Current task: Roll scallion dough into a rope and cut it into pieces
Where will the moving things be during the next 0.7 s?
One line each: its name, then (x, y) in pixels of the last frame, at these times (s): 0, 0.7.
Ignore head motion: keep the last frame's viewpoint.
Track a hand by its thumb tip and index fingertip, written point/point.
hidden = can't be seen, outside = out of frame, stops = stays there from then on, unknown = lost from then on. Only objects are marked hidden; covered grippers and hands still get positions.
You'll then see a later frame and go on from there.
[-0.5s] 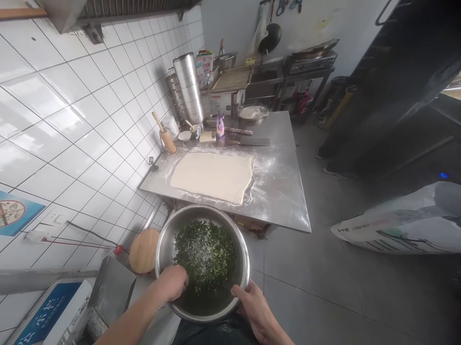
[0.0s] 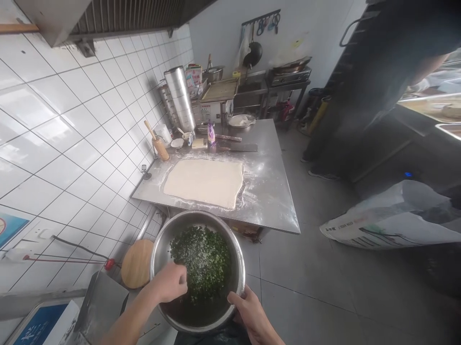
left hand: (186, 285)/(183, 288) (197, 269)/(198, 280)

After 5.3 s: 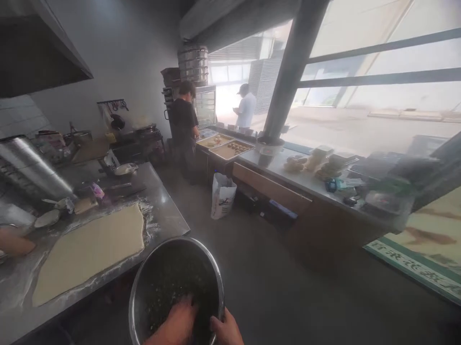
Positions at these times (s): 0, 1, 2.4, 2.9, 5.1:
steel mixing bowl of chopped scallions: (176, 295) (176, 311) (169, 317) (174, 316) (166, 310)
left hand: (188, 316)/(198, 291) (171, 325)/(183, 296) (156, 277)/(175, 276) outside/(175, 312) (172, 314)/(184, 291)
right hand: (209, 320)/(208, 311) (209, 329)/(208, 325) (208, 338)/(205, 332) (209, 340)/(206, 332) (204, 329)/(199, 320)

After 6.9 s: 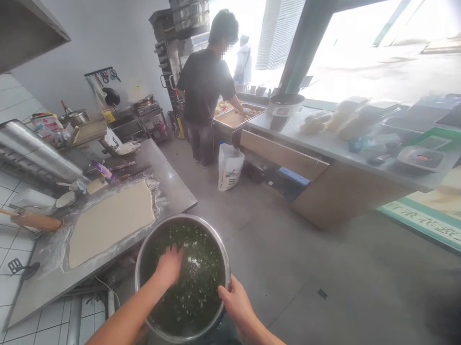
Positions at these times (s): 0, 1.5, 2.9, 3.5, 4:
left hand: (181, 278)/(190, 255) (177, 295)/(179, 273) (186, 283)/(193, 261) (184, 295)/(195, 264) (188, 255)/(194, 239)

